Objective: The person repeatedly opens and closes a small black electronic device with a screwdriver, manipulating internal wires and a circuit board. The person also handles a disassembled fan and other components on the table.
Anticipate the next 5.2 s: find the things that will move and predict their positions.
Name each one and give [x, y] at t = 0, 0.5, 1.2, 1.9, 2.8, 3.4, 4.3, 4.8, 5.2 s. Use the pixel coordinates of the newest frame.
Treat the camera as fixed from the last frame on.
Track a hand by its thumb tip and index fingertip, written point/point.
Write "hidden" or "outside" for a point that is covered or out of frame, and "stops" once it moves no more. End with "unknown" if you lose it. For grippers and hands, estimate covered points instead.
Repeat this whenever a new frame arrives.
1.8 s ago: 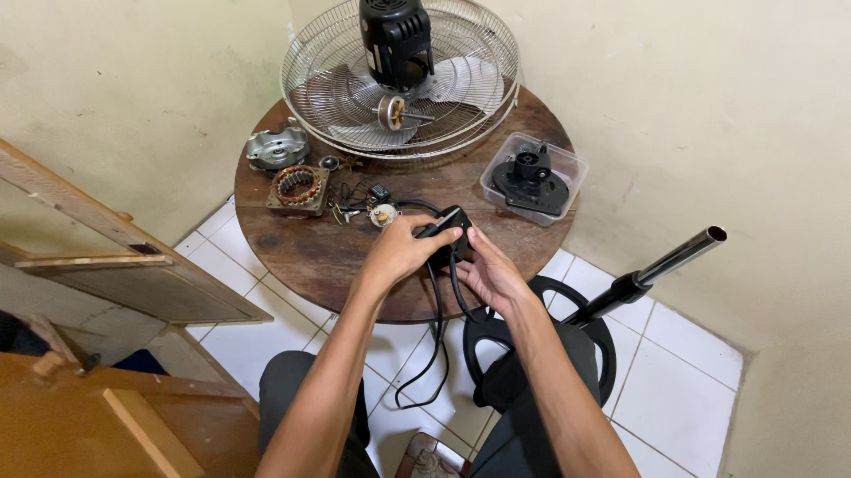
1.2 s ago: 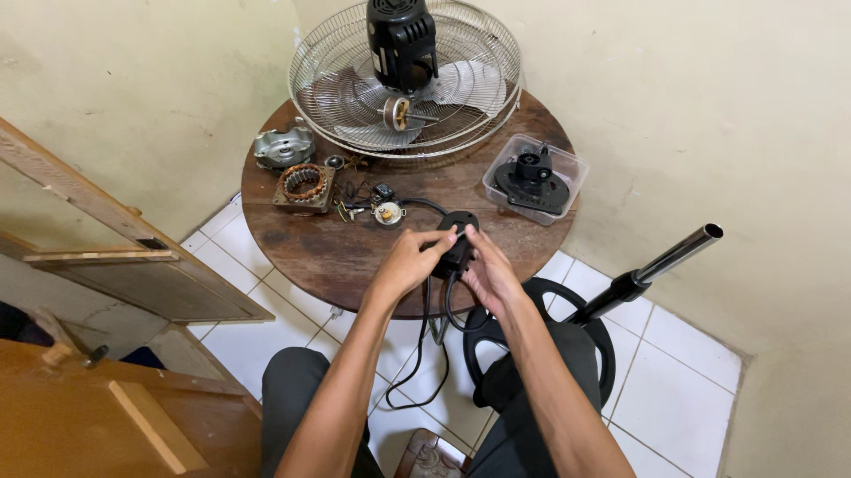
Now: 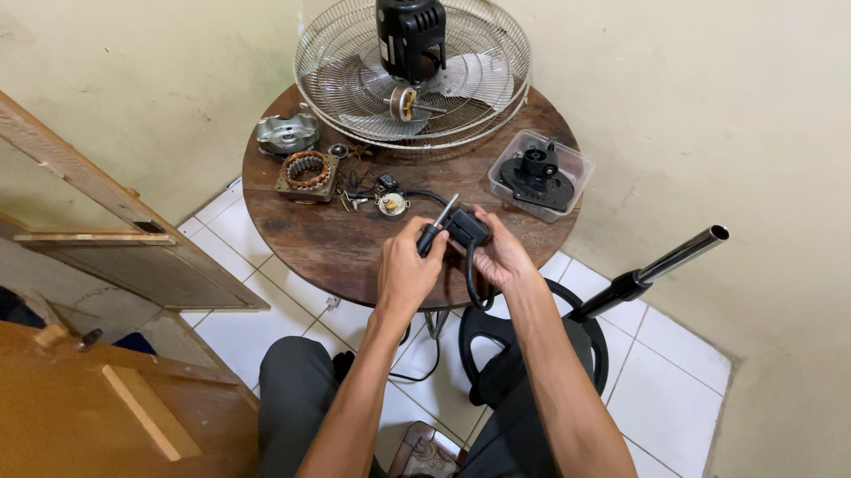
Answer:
black control box with circuit board and cords: [465, 235] [462, 237] [447, 239] [451, 243] [453, 249] [455, 250] [451, 257] stops
black plastic control box cover: [468, 226] [464, 225] [451, 223] [453, 230] [458, 231] [456, 233] [451, 237] stops
black-handled screwdriver: [433, 230] [433, 232] [417, 233] [419, 235] [417, 239] [424, 243] [425, 231] stops
left hand: [444, 231]/[435, 227] [440, 240]/[437, 228] [448, 251]/[424, 234] [429, 240]/[427, 226] [422, 252]/[428, 231] [439, 247]/[436, 226] [438, 255]/[437, 228] stops
right hand: [484, 213]/[472, 207] [482, 211]/[469, 203] [463, 245]/[466, 208] [469, 239]/[455, 224] [464, 246]/[457, 223] [461, 248]/[463, 217] [449, 278]/[462, 217] [447, 273]/[456, 218] [445, 272]/[455, 218]

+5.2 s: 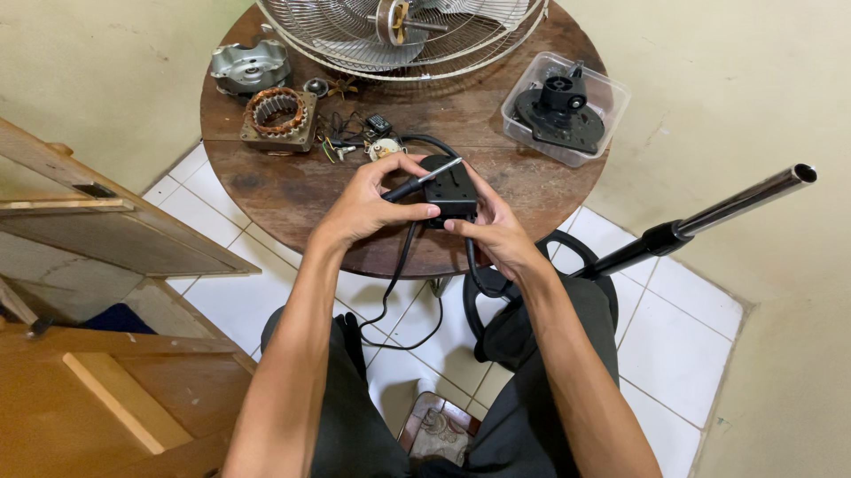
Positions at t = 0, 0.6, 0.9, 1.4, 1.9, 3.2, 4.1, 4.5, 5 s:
black control box with circuit board and cords: [449, 207] [444, 208] [444, 210] [447, 204] [455, 197] [463, 202] [430, 203] [438, 199] [435, 195]
black plastic control box cover: [448, 185] [443, 188] [443, 190] [449, 186] [460, 178] [466, 184] [436, 186] stops
black-handled screwdriver: [419, 182] [416, 190] [416, 194] [402, 174] [412, 207] [417, 209] [394, 206] [400, 212] [400, 199]
left hand: [431, 213]/[423, 182] [429, 226]/[423, 192] [427, 232]/[422, 195] [417, 186]/[411, 166] [424, 215]/[420, 196] [435, 217]/[427, 193] [405, 221]/[405, 198] [412, 223]/[412, 200] [408, 212]/[412, 197]
right hand: [448, 229]/[458, 163] [475, 188]/[459, 164] [461, 196]/[456, 167] [471, 191]/[461, 158] [479, 186]/[480, 147] [473, 189]/[487, 154] [434, 231]/[471, 168] [438, 222]/[444, 150] [436, 217]/[434, 155]

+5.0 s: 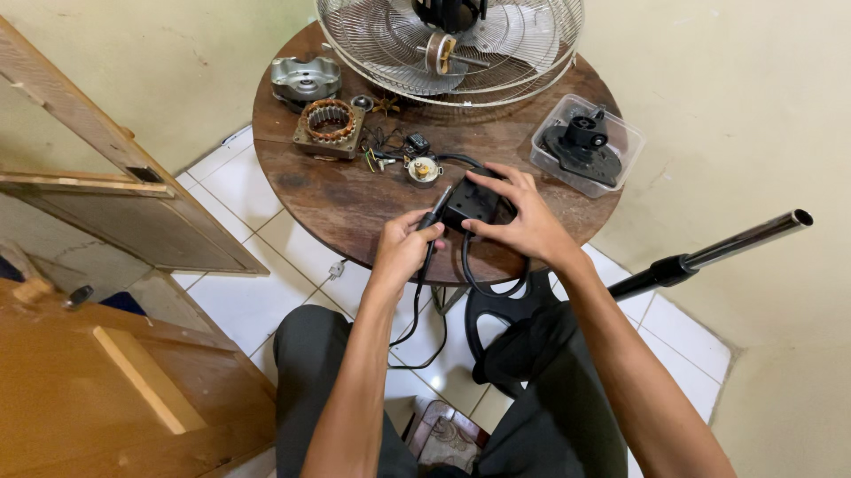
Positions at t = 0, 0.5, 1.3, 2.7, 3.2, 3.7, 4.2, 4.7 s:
black control box with circuit board and cords: [465, 214] [462, 204] [455, 208] [462, 209] [460, 210] [461, 205] [453, 207] [445, 207]
black plastic control box cover: [473, 202] [488, 178] [478, 190] [473, 203] [471, 206] [469, 198] [457, 196] [449, 195]
black-handled screwdriver: [431, 215] [429, 218] [426, 216] [432, 222] [427, 218] [424, 183] [424, 186] [420, 189]
left hand: [438, 228]/[441, 215] [438, 227]/[434, 206] [440, 223]/[438, 206] [445, 238]/[426, 224] [440, 234]/[430, 229] [436, 190]/[426, 192] [433, 194]/[429, 199] [427, 195]/[423, 199]
right hand: [468, 232]/[470, 178] [498, 180]/[486, 166] [464, 200]/[462, 186] [465, 241]/[462, 215] [464, 246]/[462, 219] [460, 235]/[497, 168] [452, 240]/[491, 165] [448, 238]/[482, 170]

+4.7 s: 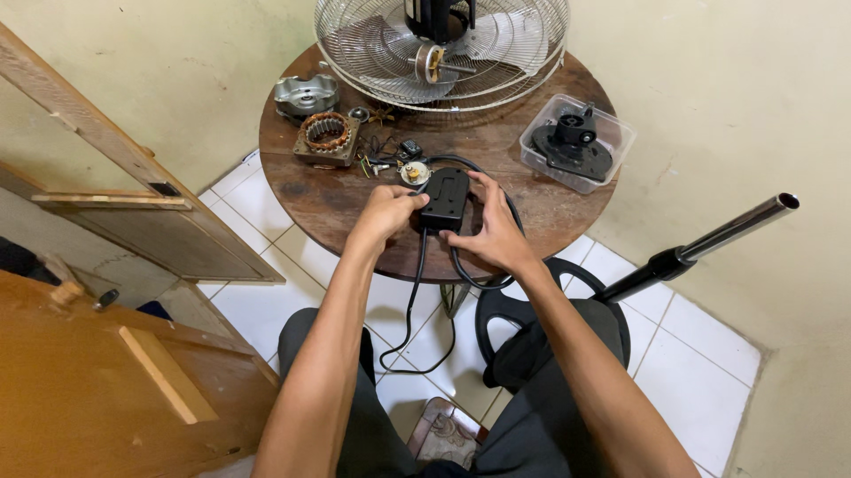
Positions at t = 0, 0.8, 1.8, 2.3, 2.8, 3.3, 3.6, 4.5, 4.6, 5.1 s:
black control box with circuit board and cords: [441, 208] [456, 212] [442, 219] [444, 216] [443, 212] [441, 210] [444, 203] [464, 198] [468, 196] [474, 198]
black plastic control box cover: [444, 197] [453, 196] [442, 189] [443, 190] [440, 194] [440, 196] [443, 195] [458, 187] [464, 184] [470, 184]
black-handled screwdriver: [418, 193] hidden hidden hidden hidden hidden hidden [437, 173] [438, 168] [444, 169]
left hand: [424, 197]/[421, 202] [473, 222]/[433, 172] [458, 192]/[431, 170] [459, 200]/[429, 171] [456, 207]/[429, 174] [456, 208]/[428, 177] [461, 216]/[433, 179] [468, 197]/[454, 162] [471, 192]/[455, 158] [475, 178]/[459, 166]
right hand: [443, 237]/[475, 171] [447, 252]/[477, 171] [447, 243]/[473, 193] [447, 242]/[468, 192] [466, 214]/[462, 191] [460, 211]/[458, 198] [460, 241]/[471, 171] [478, 206]/[467, 181] [485, 205]/[478, 178] [493, 192]/[495, 164]

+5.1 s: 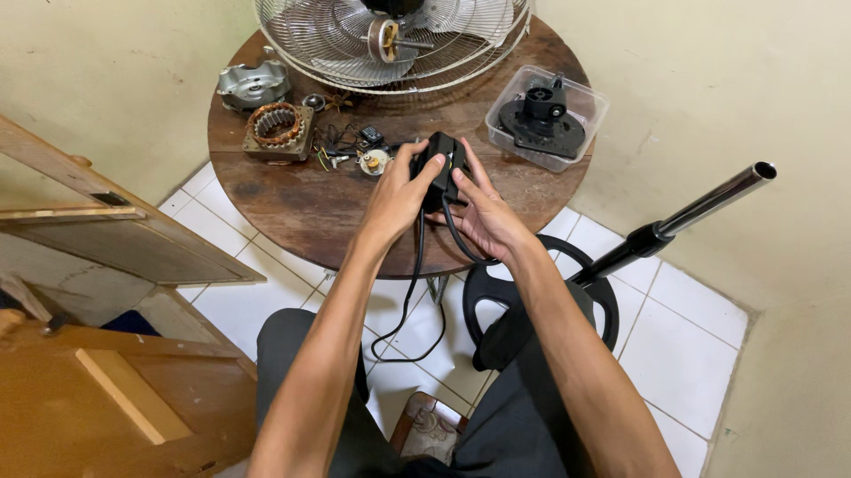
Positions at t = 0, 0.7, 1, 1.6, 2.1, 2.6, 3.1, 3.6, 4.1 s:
black plastic control box cover: [436, 165] [434, 165] [424, 171] [427, 168] [428, 166] [431, 167] [441, 173] [452, 170] [452, 169]
black-handled screwdriver: [404, 151] [413, 150] hidden hidden hidden [407, 150] [418, 151] [394, 203] [400, 202]
left hand: [438, 159]/[423, 145] [436, 160]/[420, 150] [425, 151]/[423, 164] [426, 153]/[414, 153] [427, 154]/[414, 154] [425, 158]/[413, 156] [431, 168]/[425, 153] [439, 235]/[416, 233] [432, 217]/[419, 231]
right hand: [459, 172]/[462, 140] [453, 169]/[451, 144] [447, 166]/[447, 152] [449, 167]/[444, 147] [451, 165]/[443, 146] [451, 166]/[444, 148] [450, 177]/[437, 166] stops

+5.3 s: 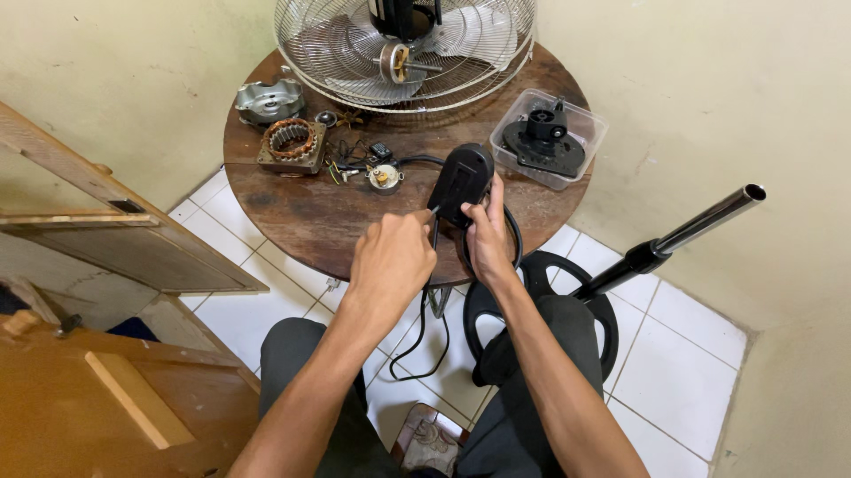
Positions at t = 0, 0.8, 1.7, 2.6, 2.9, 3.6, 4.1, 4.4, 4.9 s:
black control box with circuit board and cords: [461, 191] [461, 188] [454, 191] [471, 193] [470, 192] [466, 192] [441, 207] stops
black plastic control box cover: [461, 183] [459, 181] [453, 182] [469, 186] [471, 183] [439, 164] [417, 166] [403, 161] [414, 169]
black-handled screwdriver: [431, 214] [421, 209] [417, 201] [403, 213] [408, 208] [400, 227] [392, 235] [390, 234] [399, 191]
left hand: [424, 231]/[426, 228] [417, 210]/[416, 182] [408, 179]/[392, 187] [388, 226]/[395, 208] [437, 222]/[417, 195] [416, 182]/[432, 194] [398, 188]/[417, 207] [389, 191]/[406, 200] [396, 191]/[412, 193]
right hand: [465, 209]/[481, 165] [448, 205]/[457, 186] [443, 206]/[459, 187] [451, 215]/[462, 181] [461, 196]/[460, 182] [492, 178]/[454, 186] [448, 201]/[449, 189] [422, 209]/[430, 184] [418, 199]/[431, 184]

